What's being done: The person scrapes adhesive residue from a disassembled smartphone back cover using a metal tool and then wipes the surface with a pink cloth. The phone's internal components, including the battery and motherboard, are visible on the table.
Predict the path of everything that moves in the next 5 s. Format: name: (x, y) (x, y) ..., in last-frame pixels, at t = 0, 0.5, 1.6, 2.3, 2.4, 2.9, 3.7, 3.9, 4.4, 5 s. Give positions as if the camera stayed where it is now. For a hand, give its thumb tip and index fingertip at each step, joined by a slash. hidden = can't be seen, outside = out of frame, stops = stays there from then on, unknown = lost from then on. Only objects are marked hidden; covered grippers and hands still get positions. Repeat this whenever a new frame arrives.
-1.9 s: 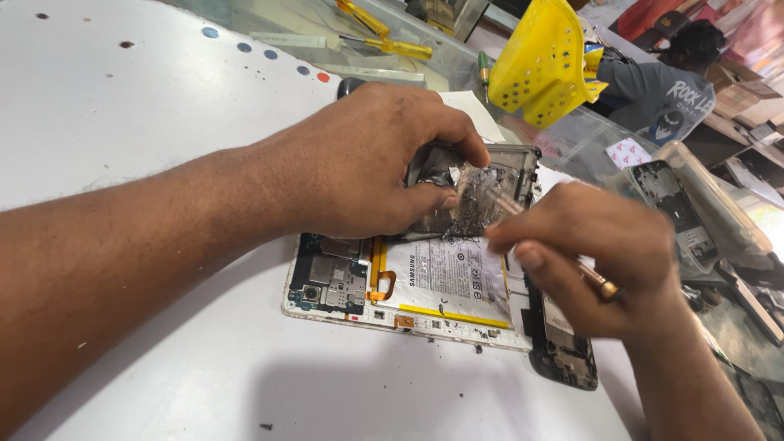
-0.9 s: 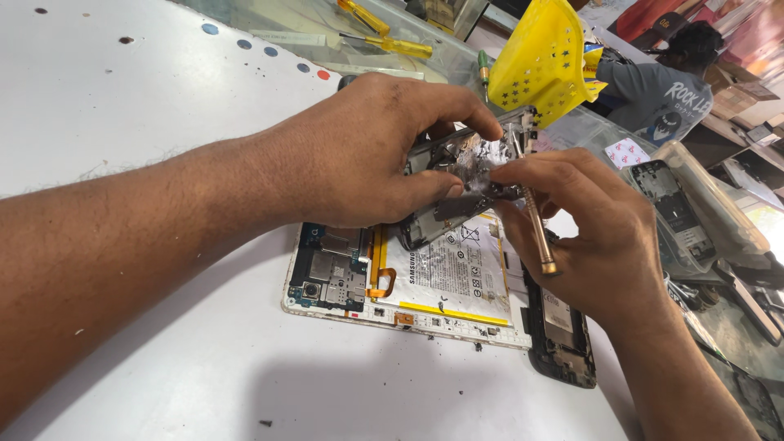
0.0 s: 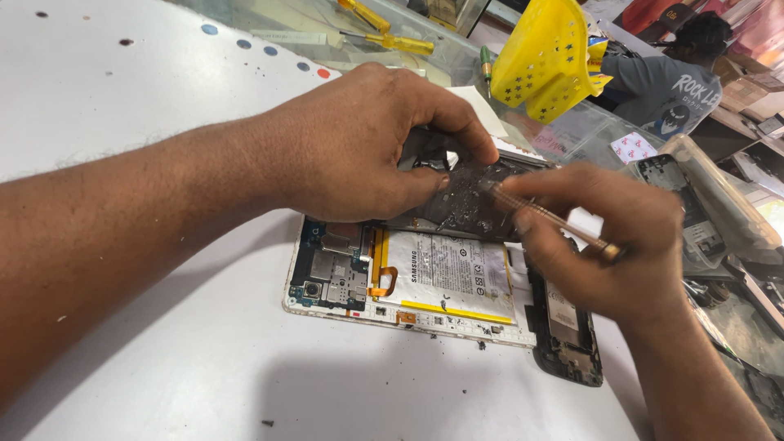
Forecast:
dark gray phone frame: (468, 190) (466, 190) (460, 176) (452, 168) (455, 175) (458, 161) (459, 172) (456, 171) (458, 176) (467, 180)
copper precision screwdriver: (554, 219) (574, 213) (584, 219) (495, 270) (500, 280) stops
white and green glue tube: hidden hidden hidden hidden hidden (679, 294) (679, 294) (679, 294) (679, 294) (667, 223)
left hand: (433, 180)/(477, 160) (427, 176)/(476, 155) (420, 158)/(490, 136) (419, 169)/(453, 143) (426, 173)/(466, 142) (420, 161)/(454, 133) (418, 169)/(444, 148) (417, 169)/(442, 151) (418, 174)/(447, 147) (420, 175)/(448, 153)
right hand: (525, 225)/(513, 198) (541, 221)/(525, 203) (555, 218)/(541, 201) (562, 242)/(553, 220) (578, 198)/(572, 180) outside (722, 143)/(782, 123) (702, 145)/(749, 125) (662, 251)/(654, 227) (653, 230)/(659, 207)

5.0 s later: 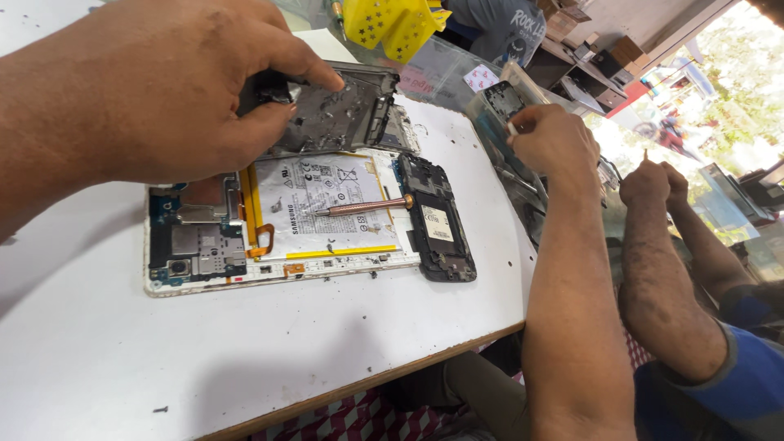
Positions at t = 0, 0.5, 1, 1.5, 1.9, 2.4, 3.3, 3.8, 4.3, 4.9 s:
dark gray phone frame: (318, 110) (314, 103) (318, 103) (307, 112) (314, 106) (302, 102) (311, 95) (312, 94) (315, 104) (306, 98)
pink toothbrush: hidden hidden hidden hidden (651, 113) (453, 55) (367, 138) (389, 131) (369, 104) (378, 92)
white and green glue tube: (514, 131) (538, 84) (508, 93) (501, 148) (501, 148) (501, 148) hidden hidden hidden hidden
left hand: (262, 109)/(294, 85) (266, 103)/(295, 81) (266, 105)/(303, 81) (276, 107)/(307, 78) (274, 112)/(313, 86) (260, 91)/(305, 31) (281, 82)/(335, 41) (272, 78)/(324, 38) (265, 93)/(322, 53) (254, 107)/(316, 49)
right hand: (512, 144)/(515, 123) (538, 83)/(528, 76) (511, 93)/(503, 83) (625, 72)/(693, 58) (621, 136)/(665, 138) (495, 85)/(493, 59) (435, 122)/(419, 101) (448, 117)/(436, 96) (437, 113)/(430, 88) (441, 110)/(437, 85)

